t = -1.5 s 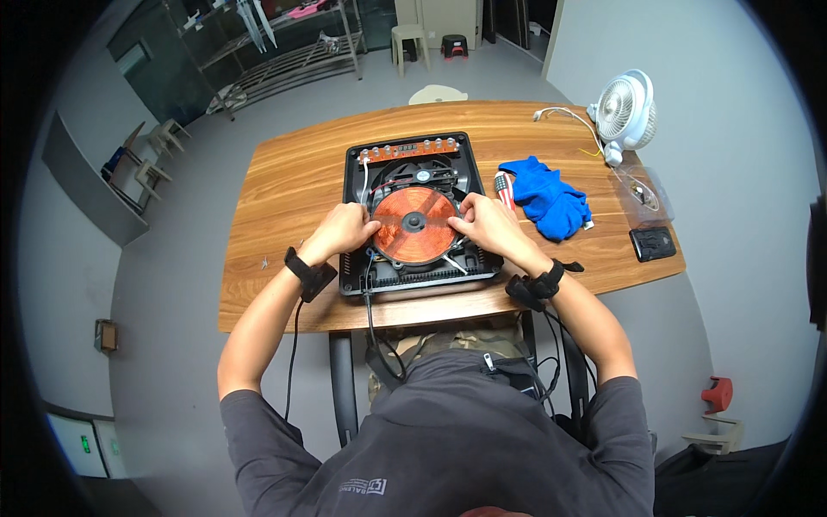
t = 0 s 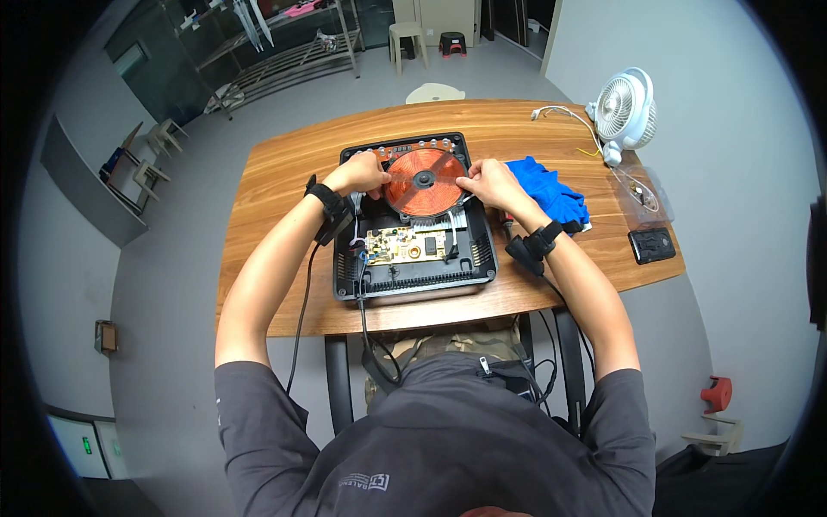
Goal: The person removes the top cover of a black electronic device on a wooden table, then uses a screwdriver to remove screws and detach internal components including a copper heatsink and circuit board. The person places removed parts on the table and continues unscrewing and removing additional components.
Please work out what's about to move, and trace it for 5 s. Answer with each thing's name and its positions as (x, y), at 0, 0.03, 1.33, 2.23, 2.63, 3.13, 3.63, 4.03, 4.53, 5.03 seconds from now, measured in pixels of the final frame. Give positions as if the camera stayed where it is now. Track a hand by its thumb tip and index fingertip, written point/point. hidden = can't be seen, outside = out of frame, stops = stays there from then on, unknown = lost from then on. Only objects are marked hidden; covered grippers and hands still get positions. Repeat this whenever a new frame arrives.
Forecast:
red and white screwdriver: (505, 218) (505, 218) (499, 211) (311, 198) (324, 202) stops
left hand: (390, 177)/(379, 187) (390, 177)/(380, 187) (336, 206)/(330, 212) (361, 219)/(361, 209) (368, 215)/(359, 202) (361, 208)/(358, 200) stops
right hand: (458, 183)/(471, 180) (458, 184)/(471, 181) (493, 193)/(511, 191) (396, 140)/(404, 107) (344, 195)/(346, 163) (349, 199)/(351, 173) stops

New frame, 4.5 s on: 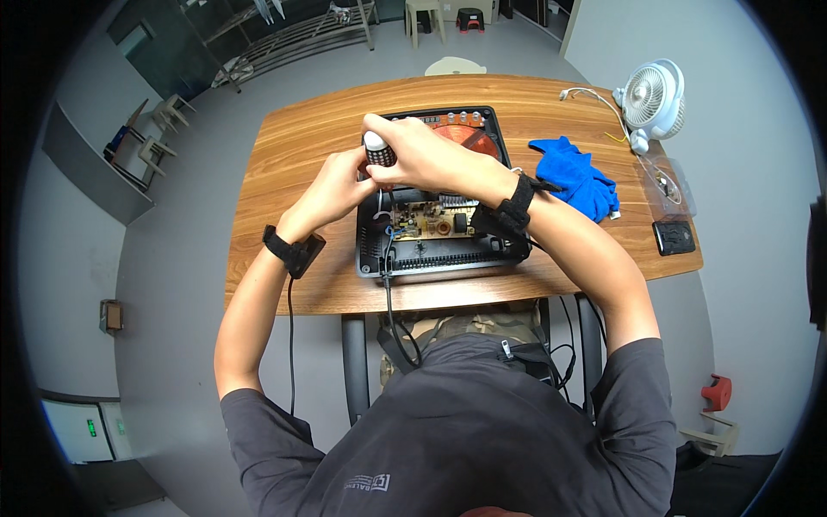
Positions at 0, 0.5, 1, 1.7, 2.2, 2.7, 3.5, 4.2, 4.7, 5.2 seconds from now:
red and white screwdriver: (381, 160) (382, 160) (370, 168) (367, 165) (366, 163) (364, 168) (361, 175) hidden hidden hidden
right hand: (371, 169)/(375, 141) (371, 169)/(374, 140) (351, 153)/(375, 138) (348, 159)/(377, 146) (355, 162)/(374, 151) (354, 165)/(361, 153) (347, 163)/(375, 154) (343, 163)/(360, 148) (351, 162)/(369, 145) (353, 167)/(364, 148)

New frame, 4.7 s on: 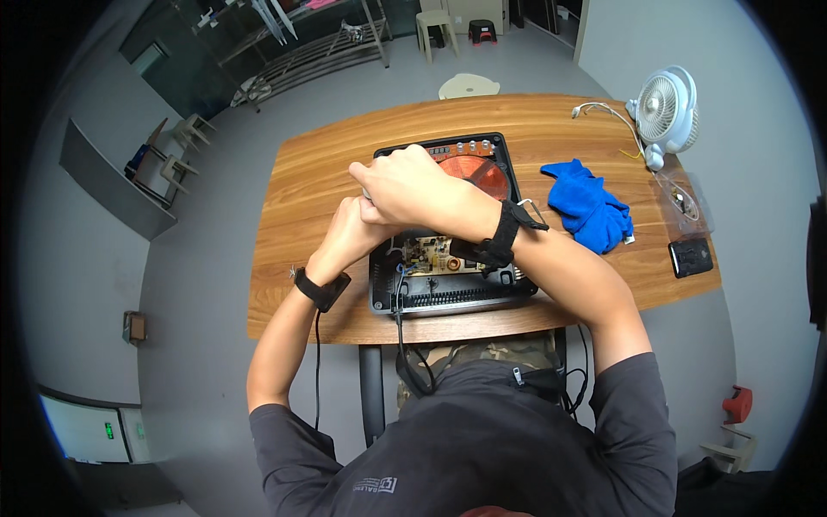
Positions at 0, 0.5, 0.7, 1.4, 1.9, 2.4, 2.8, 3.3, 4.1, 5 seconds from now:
red and white screwdriver: hidden hidden hidden (370, 199) (370, 200) (373, 195) (363, 190) (351, 186) (377, 187) (385, 220)
left hand: (399, 221)/(389, 218) (395, 221)/(387, 214) (398, 224)/(390, 210) (395, 219)/(381, 213) (396, 223)/(381, 217) (399, 223)/(383, 216) (374, 239)/(371, 225) (357, 234)/(355, 232) (346, 235)/(345, 234) (392, 247)/(393, 234)
right hand: (360, 203)/(377, 184) (361, 208)/(372, 187) (356, 215)/(373, 190) (363, 202)/(376, 175) (364, 203)/(376, 178) (362, 202)/(379, 176) (342, 187)/(363, 162) (326, 181)/(352, 156) (356, 181)/(379, 157) (363, 220)/(383, 194)

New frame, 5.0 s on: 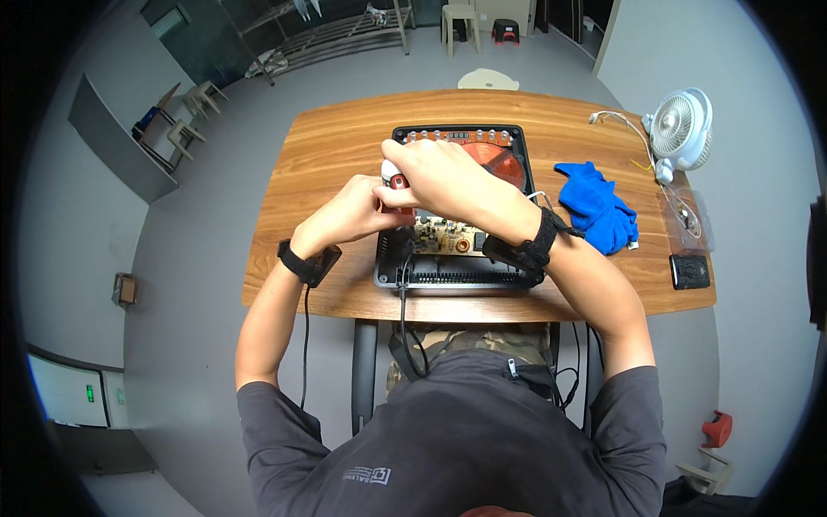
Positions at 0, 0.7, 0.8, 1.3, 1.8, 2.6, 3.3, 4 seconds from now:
red and white screwdriver: (401, 194) (400, 201) (401, 201) (388, 205) (388, 207) (388, 206) (391, 205) (382, 211)
left hand: (403, 223)/(406, 210) (405, 230)/(406, 219) (406, 226)/(406, 216) (398, 231)/(395, 220) (401, 234)/(400, 219) (399, 233)/(399, 220) (399, 237)/(400, 226) (396, 238)/(395, 227)
right hand: (380, 190)/(403, 167) (379, 196)/(402, 174) (380, 195)/(402, 173) (367, 204)/(388, 181) (371, 205)/(389, 185) (368, 208)/(390, 182) (371, 208)/(390, 184) (361, 212)/(384, 186)

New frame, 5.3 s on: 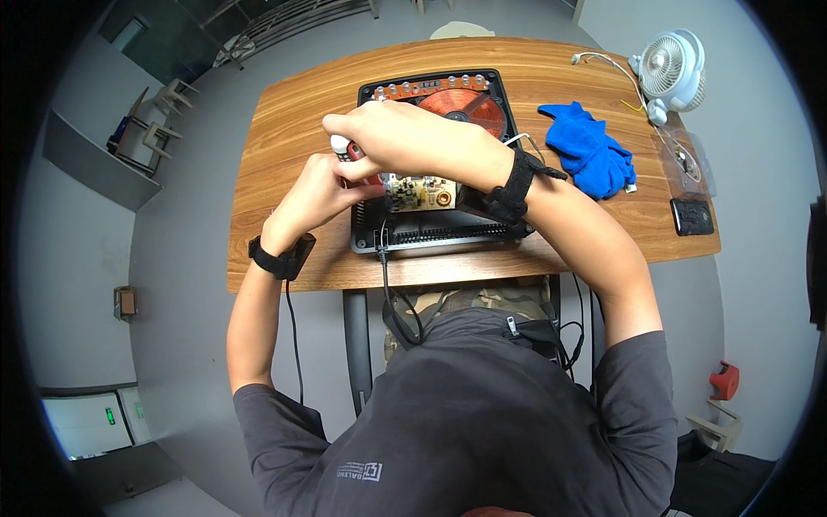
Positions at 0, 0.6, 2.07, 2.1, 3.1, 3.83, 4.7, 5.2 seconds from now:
red and white screwdriver: (359, 163) (357, 167) (338, 166) (339, 165) hidden (343, 151) stops
left hand: (374, 193)/(370, 179) (376, 186)/(367, 175) (372, 176)/(366, 166) (371, 177)/(366, 166) (369, 180)/(362, 168) (374, 184)/(367, 171) (378, 178)/(368, 166) (373, 184)/(367, 173)

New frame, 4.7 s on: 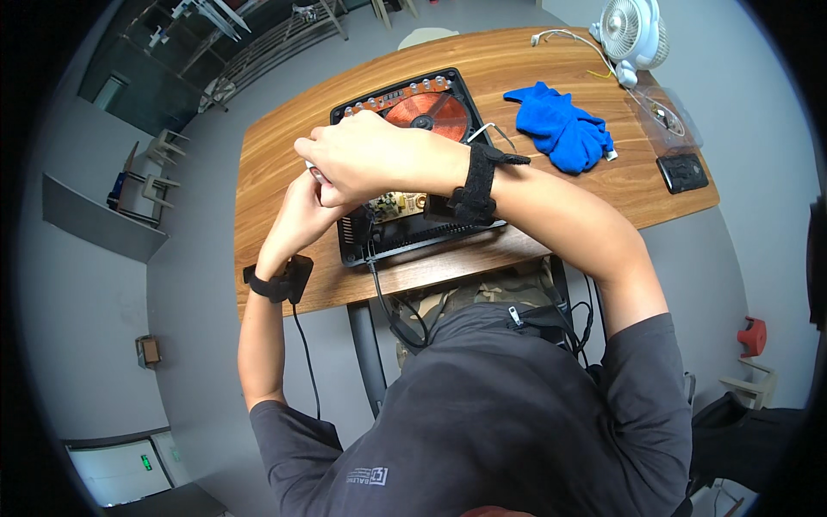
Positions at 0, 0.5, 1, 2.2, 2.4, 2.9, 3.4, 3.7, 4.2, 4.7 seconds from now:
red and white screwdriver: (320, 178) (320, 177) (319, 176) (315, 169) (311, 156) (302, 158) (348, 98) (470, 57) (520, 107) (516, 122)
small screw: hidden hidden hidden hidden hidden (330, 212) (279, 223) (278, 231) stops
left hand: (355, 195)/(346, 184) (352, 200)/(345, 191) (341, 190)/(339, 187) (345, 187)/(334, 180) (338, 202)/(332, 191) (347, 213)/(340, 210) (294, 220)/(289, 220) (296, 217)/(292, 215) (300, 215)/(299, 210) (346, 224)/(336, 227)
right hand: (325, 188)/(324, 156) (321, 186)/(324, 156) (307, 182)/(319, 152) (302, 168)/(306, 144) (290, 156)/(297, 129) (282, 155)/(290, 124) (333, 79)/(354, 59) (442, 32)/(459, 25) (498, 90)/(513, 96) (493, 107)/(512, 97)

